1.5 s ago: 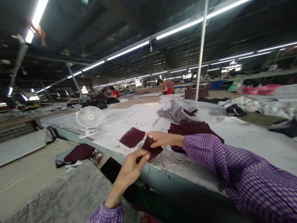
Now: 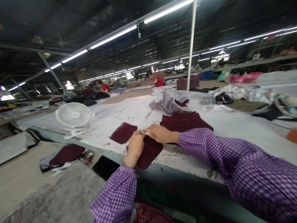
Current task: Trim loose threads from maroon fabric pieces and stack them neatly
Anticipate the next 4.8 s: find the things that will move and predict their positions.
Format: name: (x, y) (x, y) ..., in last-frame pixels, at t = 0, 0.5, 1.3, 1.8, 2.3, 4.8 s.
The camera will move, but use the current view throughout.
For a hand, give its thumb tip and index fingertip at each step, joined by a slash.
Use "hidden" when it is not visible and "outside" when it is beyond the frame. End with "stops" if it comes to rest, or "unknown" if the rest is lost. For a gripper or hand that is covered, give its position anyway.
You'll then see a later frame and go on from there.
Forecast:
maroon fabric piece: (123, 133) (123, 133) (123, 133) (123, 133) (123, 133) (90, 147)
left hand: (143, 136)/(146, 138) (143, 136)/(146, 136) (134, 143)/(139, 145) (129, 147)/(131, 146) (127, 149)/(131, 150) (82, 143)/(82, 148)
right hand: (150, 135)/(143, 133) (151, 136)/(145, 136) (152, 137)/(143, 140) (148, 141)/(135, 145) (147, 141)/(133, 147) (124, 135)/(121, 133)

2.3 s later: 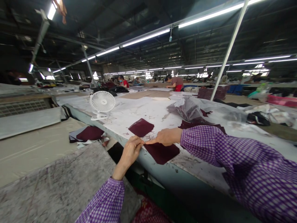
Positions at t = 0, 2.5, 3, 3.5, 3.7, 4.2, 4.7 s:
maroon fabric piece: (142, 128) (117, 131) (147, 136) (157, 142) (156, 151) (160, 150) (161, 152)
left hand: (143, 142)/(145, 145) (111, 126)/(109, 130) (147, 139)/(148, 138) (148, 135)/(150, 134) (151, 133)/(150, 131) (154, 136)/(157, 135) (155, 136)/(159, 136)
right hand: (163, 140)/(147, 143) (139, 130)/(137, 127) (149, 119)/(146, 120) (161, 142)/(153, 131) (161, 142)/(154, 129) (168, 138)/(162, 134) (168, 138)/(163, 138)

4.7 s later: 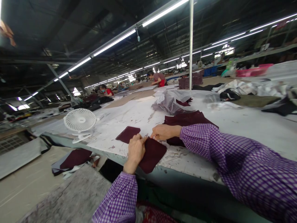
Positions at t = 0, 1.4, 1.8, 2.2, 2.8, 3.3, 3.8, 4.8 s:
maroon fabric piece: (128, 134) (128, 134) (128, 134) (128, 134) (128, 134) (128, 134) (128, 134) (135, 143)
left hand: (143, 140)/(148, 138) (138, 147)/(142, 146) (135, 150)/(138, 150) (130, 150)/(131, 148) (130, 153)/(134, 154) (132, 159)/(136, 152) (132, 155)/(136, 153) (134, 150)/(136, 152)

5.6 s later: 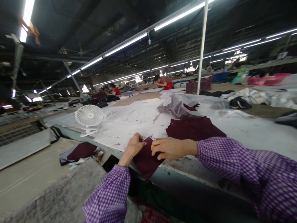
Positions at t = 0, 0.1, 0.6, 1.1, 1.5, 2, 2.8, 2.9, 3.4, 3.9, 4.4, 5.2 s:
maroon fabric piece: (147, 159) (147, 158) (151, 158) (151, 158) (149, 158) (151, 158) (151, 158) (151, 158) (151, 157) (151, 157) (156, 148) (156, 150)
left hand: (145, 142)/(144, 140) (146, 142)/(145, 138) (145, 143)/(149, 139) (145, 142)/(148, 139) (147, 140)/(147, 138) (146, 142)/(150, 140) (146, 142)/(151, 141) (145, 143)/(149, 141) (139, 148)/(142, 149) (138, 148)/(142, 148) (145, 140)/(148, 141) (141, 145)/(144, 145)
right hand: (158, 159)/(153, 158) (158, 159)/(153, 158) (157, 144)/(155, 144) (155, 143)/(151, 142) (154, 145)/(151, 143) (154, 145)/(153, 143) (155, 144)/(148, 140) (155, 143)/(148, 140) (158, 142)/(148, 145) (150, 145)/(144, 141) (151, 138)/(147, 139) (154, 142)/(144, 145)

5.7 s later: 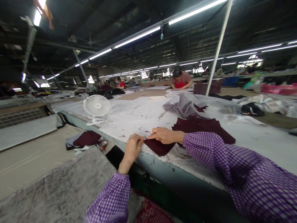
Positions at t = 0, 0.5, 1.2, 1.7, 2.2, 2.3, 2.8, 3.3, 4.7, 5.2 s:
maroon fabric piece: (160, 146) (159, 146) (189, 132) hidden hidden hidden hidden hidden hidden hidden
stack of maroon fabric pieces: (202, 128) (202, 128) (202, 128) (205, 138) (213, 143) (215, 144) (195, 123) (199, 120) (203, 127) (192, 151)
clear plastic bag: (184, 107) (184, 107) (184, 107) (184, 107) (184, 107) (184, 107) (184, 107) (184, 107) (184, 107) (190, 115)
left hand: (141, 140)/(144, 141) (143, 140)/(141, 137) (142, 139)/(141, 138) (142, 139)/(141, 138) (148, 140)/(148, 139) (154, 141)/(154, 140) (159, 142)/(161, 143) (160, 142)/(161, 143) (152, 115)/(150, 116) (185, 121)/(180, 117)
right hand: (158, 139)/(146, 139) (152, 141)/(145, 136) (189, 126)/(186, 122) (190, 133)/(185, 123) unknown

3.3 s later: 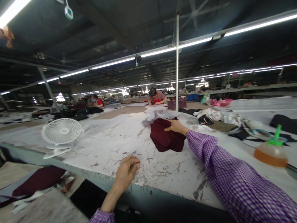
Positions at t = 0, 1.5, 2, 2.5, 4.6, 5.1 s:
stack of maroon fabric pieces: (167, 135) (155, 147) (154, 169) (157, 182) hidden hidden
clear plastic bag: (159, 116) (159, 116) (164, 130) (163, 133) (158, 129) (180, 128)
left hand: (138, 163)/(140, 164) (127, 136)/(126, 136) (158, 137)/(154, 133) (158, 154)/(154, 142) (145, 109)/(148, 111) (158, 124)/(160, 127)
right hand: (166, 130)/(165, 125) (148, 142)/(145, 136) (139, 165)/(132, 154) (138, 186)/(128, 174) unknown

